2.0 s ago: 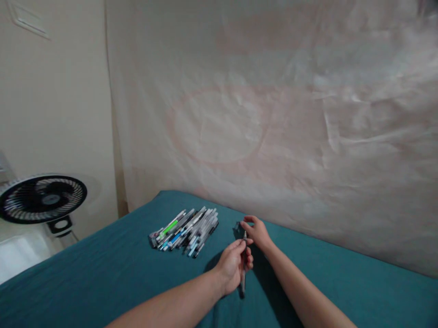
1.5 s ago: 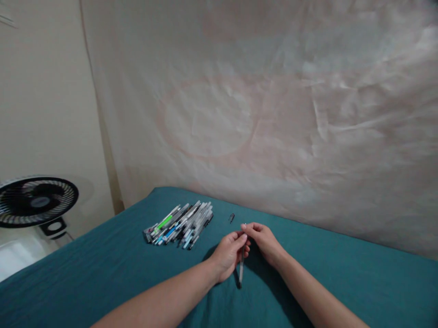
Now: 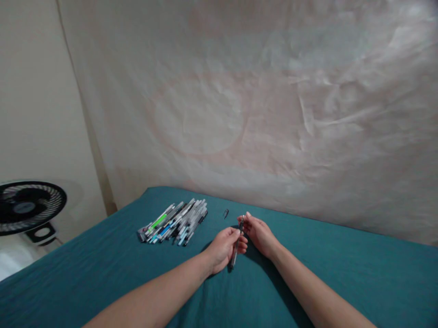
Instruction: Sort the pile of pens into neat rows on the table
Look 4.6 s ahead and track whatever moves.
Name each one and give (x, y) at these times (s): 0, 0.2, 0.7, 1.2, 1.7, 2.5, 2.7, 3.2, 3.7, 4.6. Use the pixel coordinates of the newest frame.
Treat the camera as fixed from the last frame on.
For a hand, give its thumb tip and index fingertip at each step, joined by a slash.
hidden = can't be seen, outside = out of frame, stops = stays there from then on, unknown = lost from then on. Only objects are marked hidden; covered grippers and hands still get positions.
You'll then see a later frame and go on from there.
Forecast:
clear pen barrel with black end: (237, 245) (237, 246) (237, 247) (238, 246) (237, 245) (237, 253) (238, 256) (241, 253) (241, 252) (240, 248)
left hand: (241, 231)/(241, 235) (241, 231)/(242, 235) (242, 232)/(243, 237) (242, 231)/(244, 236) (239, 229)/(241, 232) (235, 221)/(241, 225) (229, 213)/(232, 215) (226, 217)/(223, 220) (227, 220)/(225, 221) (230, 222)/(233, 218)
right hand: (248, 216)/(242, 220) (245, 220)/(242, 224) (245, 219)/(242, 224) (246, 218)/(243, 225) (241, 224)/(238, 229) (236, 231)/(236, 238) (234, 236)/(236, 241) (238, 231)/(239, 237) (238, 230)/(238, 236) (240, 227)/(241, 234)

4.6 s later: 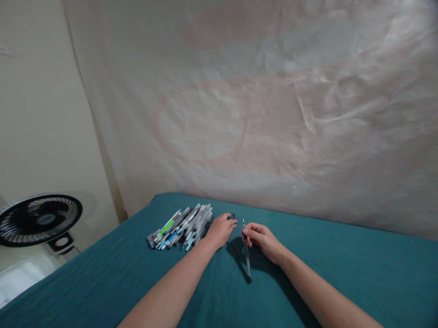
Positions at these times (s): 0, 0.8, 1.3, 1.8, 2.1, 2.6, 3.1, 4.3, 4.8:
clear pen barrel with black end: (246, 252) (244, 248) (249, 263) (249, 254) (249, 251) (243, 241) (232, 230) (229, 232) (229, 232)
thin ink refill: hidden hidden (232, 224) (230, 225) (231, 221) hidden hidden (223, 232) (223, 232)
left hand: (236, 226)/(239, 221) (243, 217)/(246, 223) (224, 201)/(227, 205) (234, 215)/(234, 209) (235, 223)/(237, 215) (233, 226)/(232, 215) (226, 220)/(228, 214) (207, 213)/(207, 215) (207, 215)/(208, 215)
right hand: (245, 231)/(246, 237) (246, 227)/(245, 234) (240, 240)/(241, 245) (244, 231)/(244, 237) (245, 228)/(245, 235) (243, 221)/(244, 227) (235, 217)/(237, 221) unknown

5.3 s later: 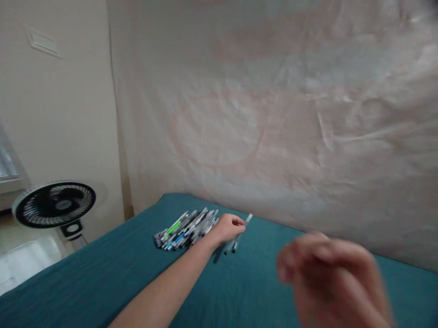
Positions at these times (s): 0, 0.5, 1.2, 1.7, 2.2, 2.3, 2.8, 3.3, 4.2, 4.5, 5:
frosted gray pen: (238, 233) (260, 257) (254, 272) (254, 272) (258, 273) (258, 274) (258, 271) (260, 271) (276, 247) (276, 247) (280, 244)
frosted white pen cap: (249, 218) (266, 229) hidden hidden (249, 230) (248, 230) (249, 228) stops
left hand: (244, 229)/(245, 227) (267, 243)/(269, 246) (261, 242)/(262, 250) (262, 240)/(264, 250) (259, 249)/(263, 250) (259, 249)/(263, 250) (259, 247)/(263, 247) (261, 244)/(265, 249) (275, 254)/(272, 252) (275, 253)/(270, 255) (272, 249)/(269, 251)

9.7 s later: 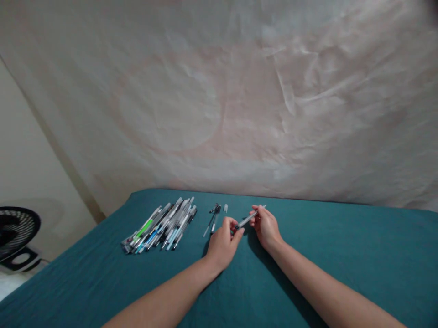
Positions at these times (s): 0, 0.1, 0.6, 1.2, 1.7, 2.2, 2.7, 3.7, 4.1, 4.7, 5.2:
left hand: (241, 229)/(238, 225) (240, 228)/(239, 229) (237, 228)/(239, 238) (238, 231)/(238, 230) (232, 220)/(233, 226) (222, 213)/(225, 213) (225, 213)/(224, 216) (217, 216)/(215, 207) (218, 221)/(212, 216) (217, 216)/(219, 211) (214, 213)/(216, 215)

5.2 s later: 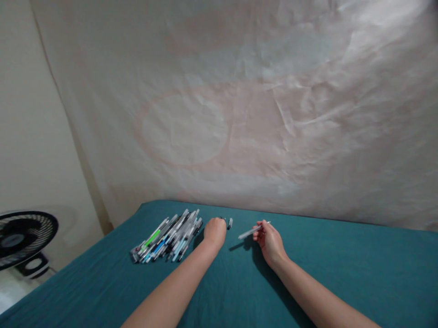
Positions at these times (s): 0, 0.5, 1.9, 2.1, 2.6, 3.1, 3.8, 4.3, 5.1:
frosted gray pen: (254, 231) (254, 230) (255, 229) (255, 230) (253, 228) (270, 225) (265, 227) (242, 239) (227, 237)
thin ink refill: hidden hidden hidden hidden (246, 246) (244, 241) (228, 233) (225, 237) (225, 237)
left hand: (220, 225)/(222, 228) (221, 221)/(223, 224) (243, 236)/(246, 247) (243, 241)/(247, 249) (247, 251)/(250, 251) (237, 248)/(238, 251) (230, 241)/(224, 244) (224, 234)/(218, 237) (197, 230)/(196, 230)
right hand: (262, 221)/(259, 224) (262, 221)/(259, 224) (262, 220)/(258, 223) (260, 220)/(257, 223) (256, 223)/(256, 223) (275, 220)/(274, 222) (270, 221)/(271, 223) (240, 228)/(245, 225) (236, 247)/(236, 245)

